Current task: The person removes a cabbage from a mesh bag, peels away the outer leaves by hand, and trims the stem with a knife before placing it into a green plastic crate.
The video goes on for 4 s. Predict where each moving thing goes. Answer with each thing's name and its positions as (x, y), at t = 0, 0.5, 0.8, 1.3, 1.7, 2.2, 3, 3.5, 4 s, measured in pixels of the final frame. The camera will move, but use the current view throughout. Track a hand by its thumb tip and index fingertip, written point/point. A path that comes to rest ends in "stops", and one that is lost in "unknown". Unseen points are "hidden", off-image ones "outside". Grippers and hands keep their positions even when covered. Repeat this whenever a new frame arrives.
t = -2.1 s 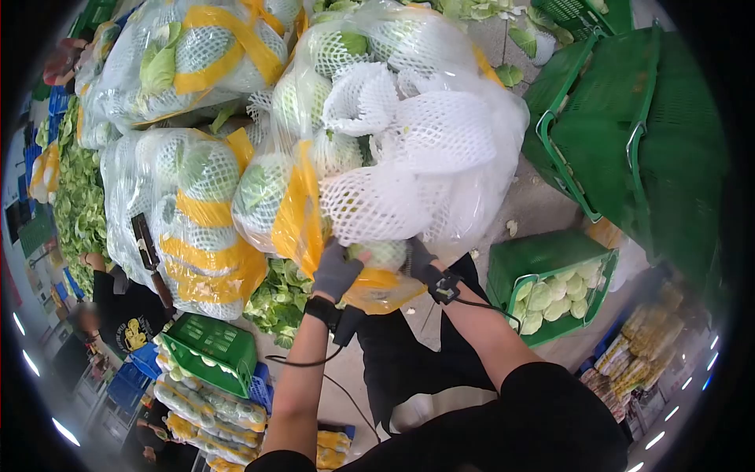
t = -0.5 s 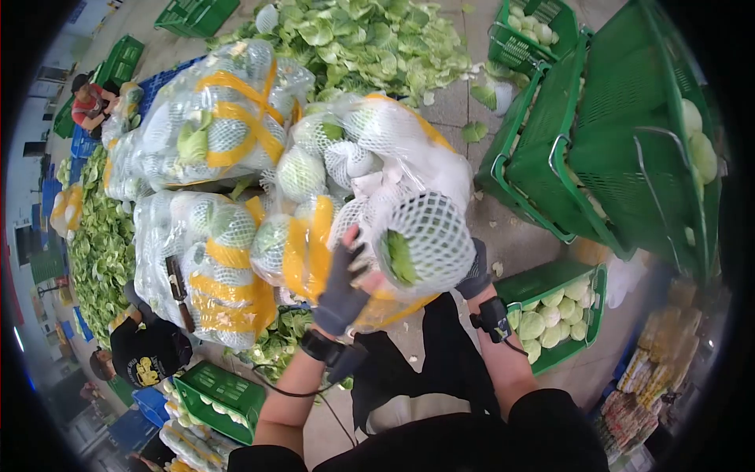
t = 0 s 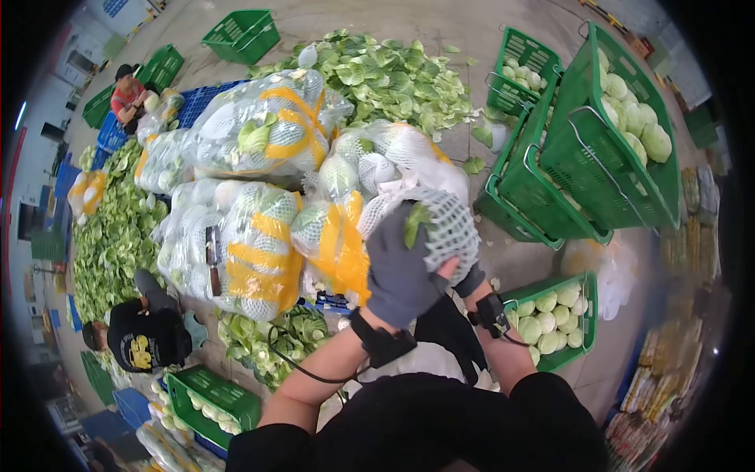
small green cabbage: (432, 232) (404, 260) (400, 246) (380, 262) (367, 272) (339, 273) (223, 300) (253, 372) (328, 416)
white foam net sleeve: (448, 232) (423, 252) (412, 268) (314, 205) (380, 226) (384, 217) (389, 224) stops
left hand: (447, 260)/(419, 214) (419, 320)/(394, 284) (373, 364)/(377, 326) (296, 234)/(290, 225) (362, 288)/(352, 263) (326, 288)/(320, 275) (202, 374)/(205, 312) (233, 380)/(212, 352) (274, 434)/(267, 419)
right hand: (449, 232)/(432, 219) (425, 261)/(408, 241) (416, 257)/(396, 234) unknown

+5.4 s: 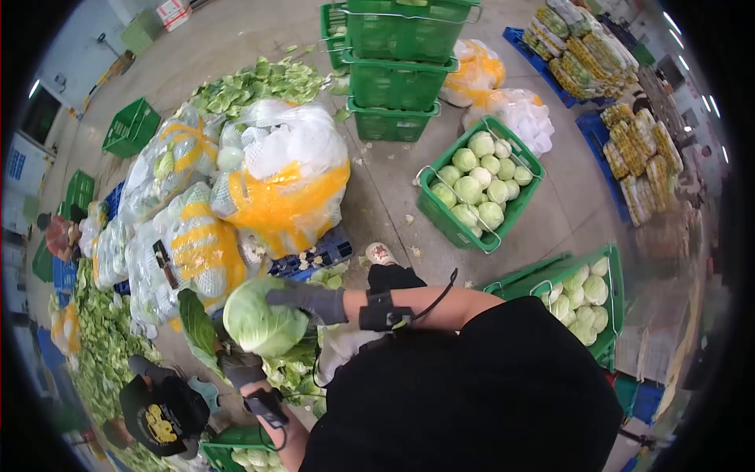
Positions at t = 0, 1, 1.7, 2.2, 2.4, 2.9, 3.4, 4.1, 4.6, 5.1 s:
small green cabbage: (265, 316) (228, 328) (236, 337) (238, 351) (247, 348) (218, 386) (231, 355) (217, 361) (221, 350) (199, 354)
left hand: (216, 346)/(221, 325) (228, 347)/(203, 338) (234, 374)/(230, 358) (237, 368)/(214, 375) (229, 390)/(228, 383) (252, 408)/(203, 409) (229, 379)/(214, 374) (238, 391)/(211, 370) (227, 393)/(229, 368) (231, 377)/(192, 377)
right hand: (268, 297)/(262, 291) (258, 346)/(205, 301) (222, 307)/(223, 328) (226, 323)/(222, 320) (242, 334)/(228, 319) (229, 362)/(204, 340) (255, 370)/(189, 328) (246, 373)/(190, 328) (210, 323)/(210, 335) (181, 328)/(191, 347)

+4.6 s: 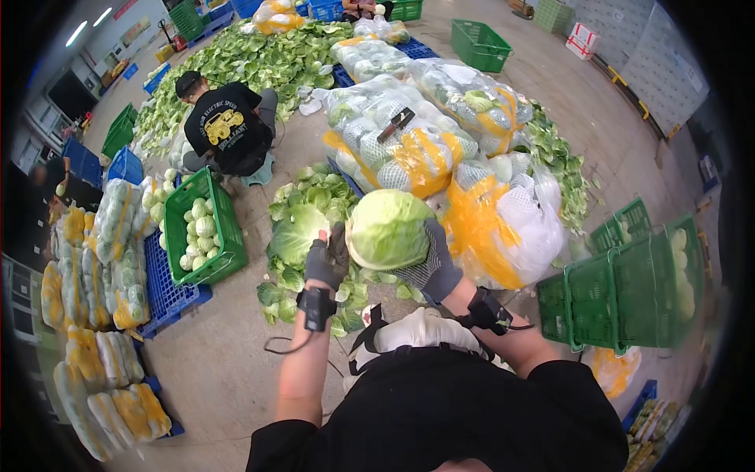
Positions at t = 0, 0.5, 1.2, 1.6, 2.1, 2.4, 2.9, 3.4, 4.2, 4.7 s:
small green cabbage: (388, 229) (378, 204) (343, 213) (318, 206) (333, 208) (353, 203) (348, 217) (386, 197) (374, 241) (379, 229)
left hand: (317, 224)/(341, 223) (365, 244)/(349, 197) (292, 204)/(310, 205) (303, 201)/(308, 176) (312, 186)/(307, 181) (296, 199)/(301, 205) (351, 237)/(358, 217) (309, 211)/(302, 175) (349, 201)/(358, 199) (359, 203)/(363, 183)
right hand: (425, 221)/(393, 211) (401, 183)/(374, 190) (376, 192)/(340, 191) (352, 194)/(344, 188) (355, 192)/(348, 184) (382, 184)/(358, 183) (354, 220)/(370, 192) (415, 199)/(389, 187) (392, 215)/(374, 209) (401, 203)/(384, 202)

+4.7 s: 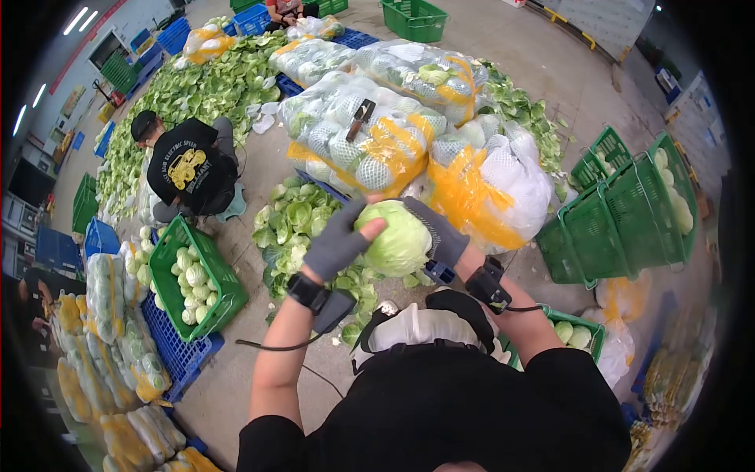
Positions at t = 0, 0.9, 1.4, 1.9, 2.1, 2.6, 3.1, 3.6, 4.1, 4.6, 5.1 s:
small green cabbage: (393, 238) (410, 191) (414, 190) (402, 208) (388, 221) (358, 222) (376, 192) (367, 178) (366, 182) stops
dark knife with brown handle: (362, 117) (362, 117) (362, 117) (362, 117) (362, 117) (360, 118) (394, 130) (415, 131) (389, 142) stops
left hand: (368, 219)/(365, 195) (437, 246)/(433, 235) (457, 229)/(458, 190) (377, 246)/(354, 185) (385, 208)/(372, 156) (337, 183)/(323, 176) (375, 166)/(364, 148) (380, 159)/(364, 143) (382, 164)/(366, 147) stops
right hand: (405, 204)/(386, 207) (449, 185)/(408, 185) (471, 161)/(431, 169) (430, 164)/(405, 175) (373, 161)/(364, 180) (349, 131)/(353, 139) (401, 155)/(405, 162) (420, 165)/(430, 159) (397, 172)/(402, 173) stops

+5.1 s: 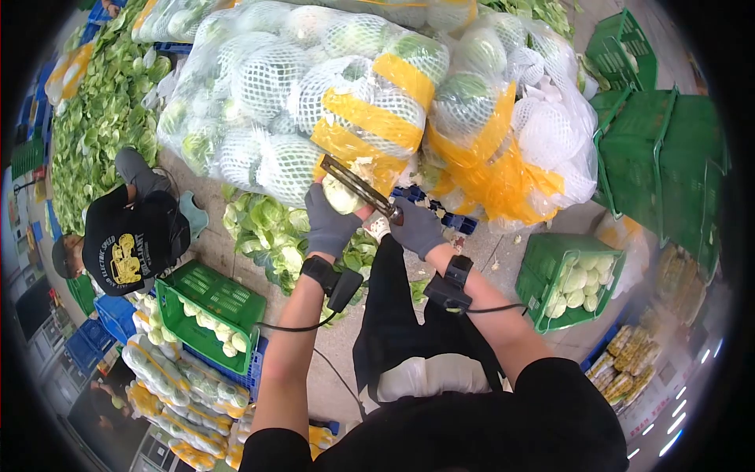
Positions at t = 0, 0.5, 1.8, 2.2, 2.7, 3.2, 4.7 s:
small green cabbage: (343, 191) (350, 189) (675, 203) (720, 227) (720, 227) hidden hidden
dark knife with brown handle: (360, 188) (344, 155) (662, 326) (669, 302) (646, 218) (296, 104) (303, 108)
right hand: (393, 222)/(396, 210) (376, 189)/(381, 181) (642, 323)/(641, 326) (654, 303)/(650, 302) (627, 273)/(619, 247) (603, 216)/(607, 201) (531, 138)/(525, 133)

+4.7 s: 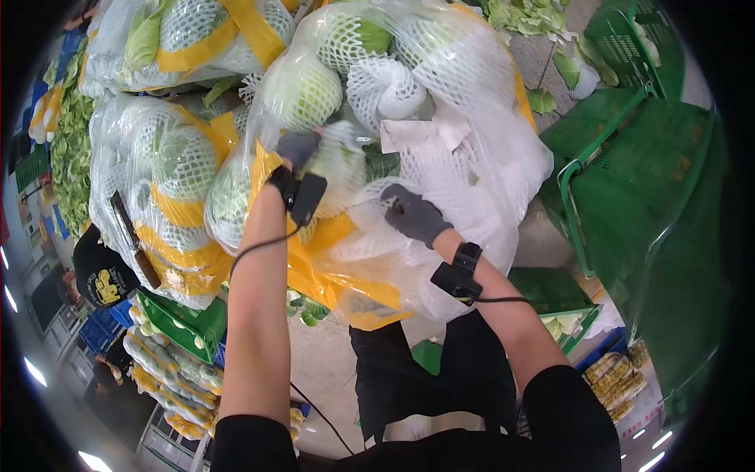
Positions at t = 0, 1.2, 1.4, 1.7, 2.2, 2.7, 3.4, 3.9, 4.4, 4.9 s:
large green cabbage: (330, 173) (367, 313) (373, 251) (333, 274) (213, 267) outside outside outside outside outside
white foam net sleeve: (333, 171) (393, 285) (452, 299) (404, 295) (387, 187) (415, 219) stops
green cabbage leaf: hidden hidden hidden hidden hidden hidden outside outside (250, 458) hidden
left hand: (321, 131)/(306, 136) (351, 365)/(333, 342) (439, 438)/(442, 408) (234, 279)/(285, 224) (198, 305)/(225, 264) outside/(145, 455) outside outside (250, 460)/(242, 457) outside
right hand: (389, 214)/(388, 202) (409, 256)/(380, 217) (434, 257)/(406, 212) (390, 265)/(377, 187) (423, 235)/(446, 146) outside/(163, 446) outside outside outside outside

